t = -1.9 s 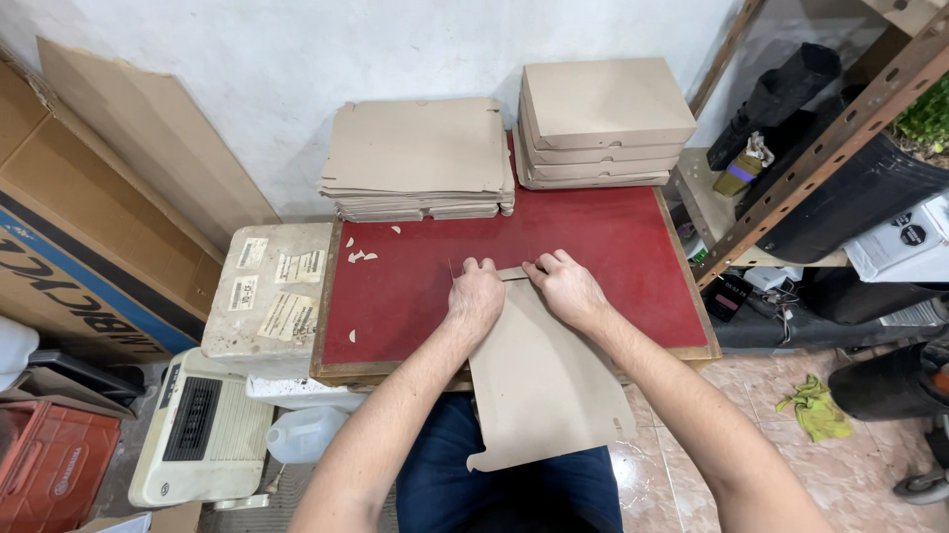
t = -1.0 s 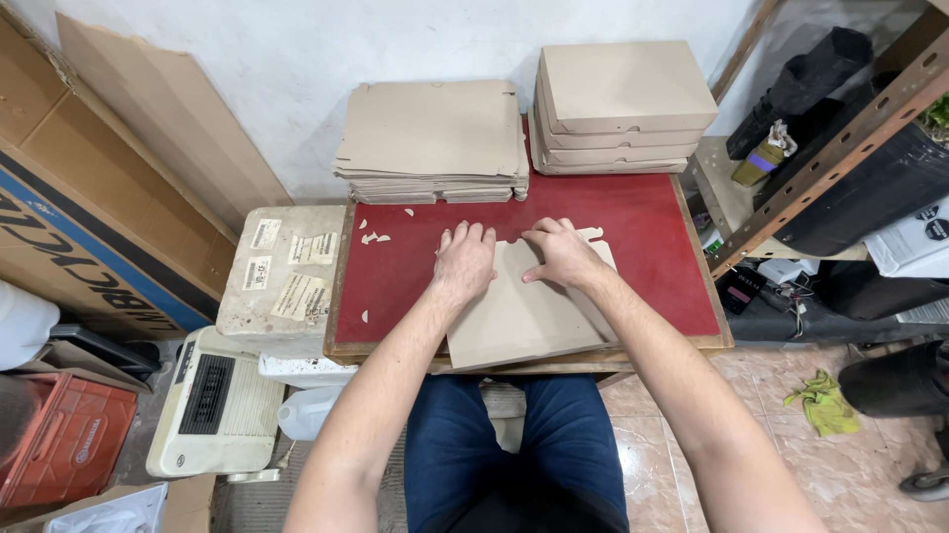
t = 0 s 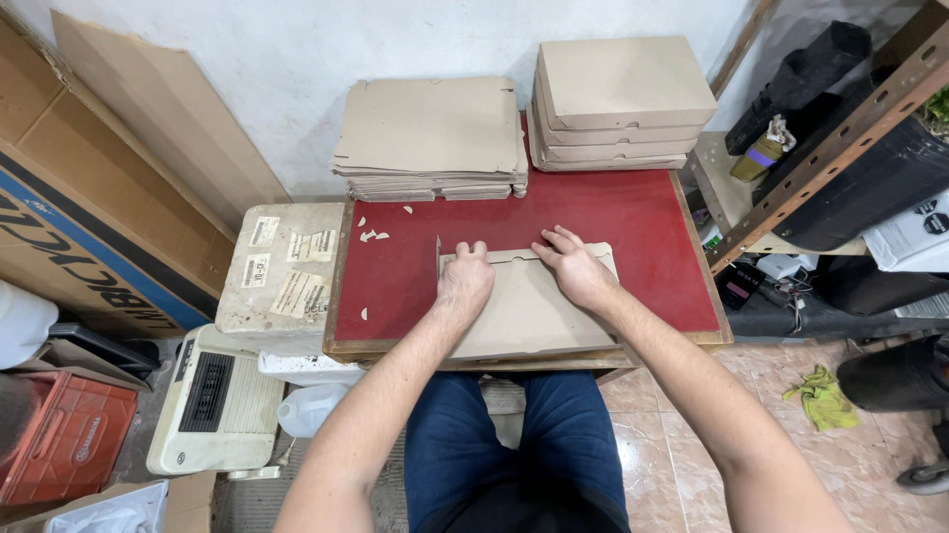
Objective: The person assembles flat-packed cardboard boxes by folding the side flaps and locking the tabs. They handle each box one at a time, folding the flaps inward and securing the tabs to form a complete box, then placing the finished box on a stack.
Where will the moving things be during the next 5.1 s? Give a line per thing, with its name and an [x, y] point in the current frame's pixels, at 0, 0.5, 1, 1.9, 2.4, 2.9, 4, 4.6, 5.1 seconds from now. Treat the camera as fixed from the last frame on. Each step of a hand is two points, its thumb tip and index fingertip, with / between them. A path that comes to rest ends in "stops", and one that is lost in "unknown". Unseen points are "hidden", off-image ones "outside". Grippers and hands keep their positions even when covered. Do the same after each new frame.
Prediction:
brown cardboard box tray: [528, 303] [533, 309] [525, 317] [530, 337] [535, 349] [539, 350] [563, 292] stops
left hand: [477, 271]/[476, 271] [467, 273]/[465, 269] [469, 266]/[476, 237] [488, 260]/[496, 247] [496, 268]/[492, 271] [495, 269]/[488, 264] [468, 252]/[468, 238] [466, 253]/[474, 246] [478, 252]/[481, 250]
right hand: [556, 259]/[536, 248] [564, 248]/[572, 218] [550, 284]/[554, 219] [534, 280]/[525, 232] [536, 258]/[554, 259] [548, 265]/[538, 257] [484, 245]/[483, 239] [495, 248]/[492, 246] [497, 248]/[494, 242]

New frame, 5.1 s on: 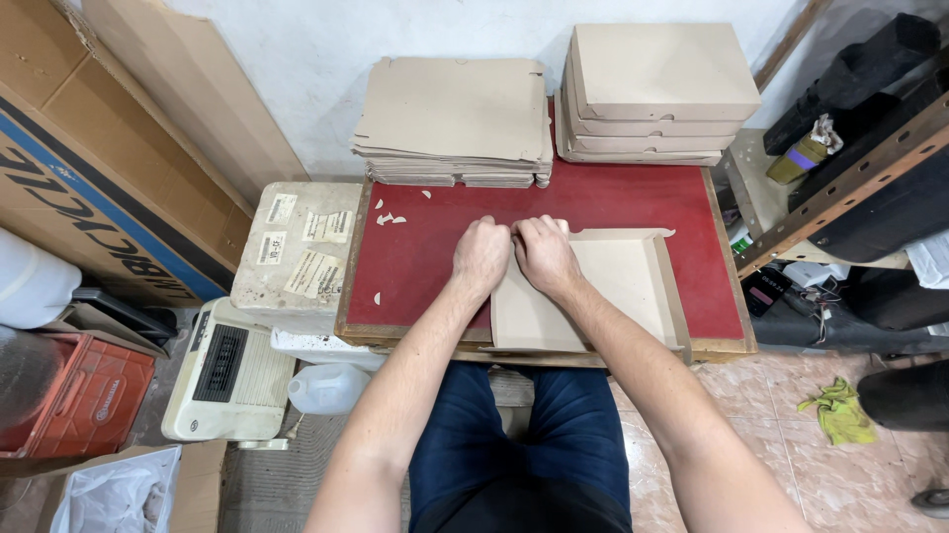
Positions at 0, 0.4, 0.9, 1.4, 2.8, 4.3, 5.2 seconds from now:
brown cardboard box tray: [586, 292] [588, 292] [590, 292] [572, 300] [554, 313] stops
left hand: [497, 242]/[500, 240] [499, 238]/[503, 238] [495, 244]/[498, 245] [479, 283]/[474, 280] [493, 247]/[494, 221] [499, 226]/[504, 215] [503, 234]/[504, 220]
right hand: [516, 239]/[514, 234] [523, 239]/[514, 228] [522, 247]/[517, 236] [605, 221]/[618, 204] [517, 236]/[512, 231] stops

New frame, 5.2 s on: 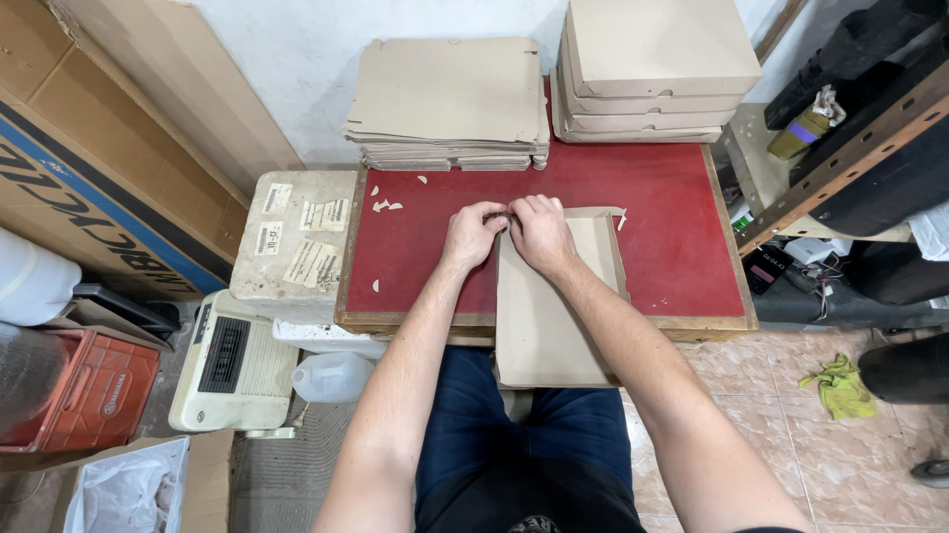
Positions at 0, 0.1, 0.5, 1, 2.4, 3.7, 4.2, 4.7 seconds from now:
brown cardboard box tray: [558, 298] [558, 297] [564, 298] [576, 291] [585, 281] [585, 283] [579, 279] [578, 286]
left hand: [505, 219]/[506, 204] [507, 219]/[506, 205] [489, 227]/[495, 223] [498, 268]/[483, 255] [483, 232]/[490, 228] [490, 238]/[496, 235] [486, 247]/[486, 246] [525, 284]/[500, 279]
right hand: [515, 220]/[511, 214] [516, 219]/[511, 214] [509, 226]/[508, 214] [552, 221]/[551, 209] [511, 233]/[508, 230] [511, 237]/[513, 233] [535, 233]/[539, 227] [592, 209]/[592, 204]

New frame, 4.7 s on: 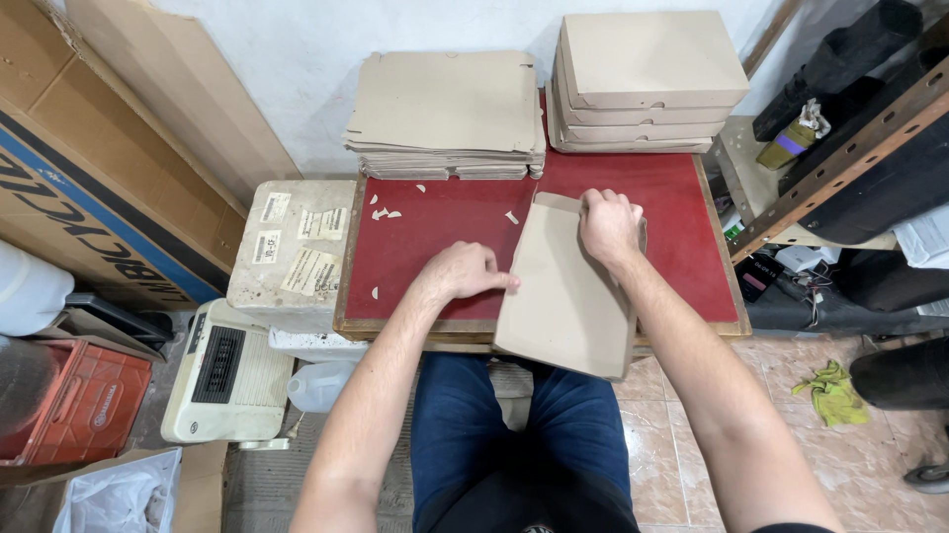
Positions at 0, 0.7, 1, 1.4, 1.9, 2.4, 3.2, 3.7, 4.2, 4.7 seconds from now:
brown cardboard box tray: [571, 287] [577, 293] [553, 296] [554, 299] [555, 298] [551, 299] [555, 298] [560, 303] [647, 268] [666, 237]
left hand: [518, 284]/[494, 280] [469, 221]/[448, 207] [496, 225]/[482, 208] [481, 233]/[486, 220] [484, 229]/[496, 221] [484, 221]/[488, 212] [487, 228]/[491, 214] [488, 229]/[491, 209] [494, 233]/[502, 222] [494, 233]/[501, 226]
right hand: [585, 212]/[585, 207] [561, 219]/[560, 212] [514, 224]/[525, 215] [504, 228]/[504, 223] [508, 227]/[502, 222] [508, 230]/[501, 218] [497, 222]/[499, 221] [509, 228]/[504, 223] [603, 187]/[605, 187] [602, 159]/[601, 156]

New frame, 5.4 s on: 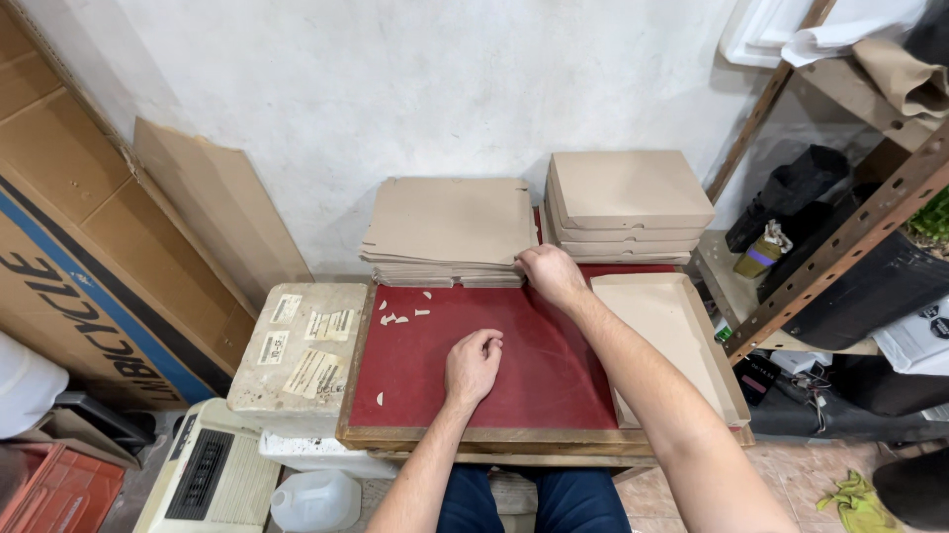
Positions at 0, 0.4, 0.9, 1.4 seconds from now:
flat cardboard box blank: [451, 219] [449, 228] [464, 279] [472, 303]
left hand: [496, 343]/[501, 338] [488, 334]/[490, 329] [428, 294]/[408, 294] [435, 323]/[421, 311]
right hand: [519, 262]/[521, 262] [523, 276]/[523, 275] [532, 356]/[533, 354] [538, 286]/[550, 263]

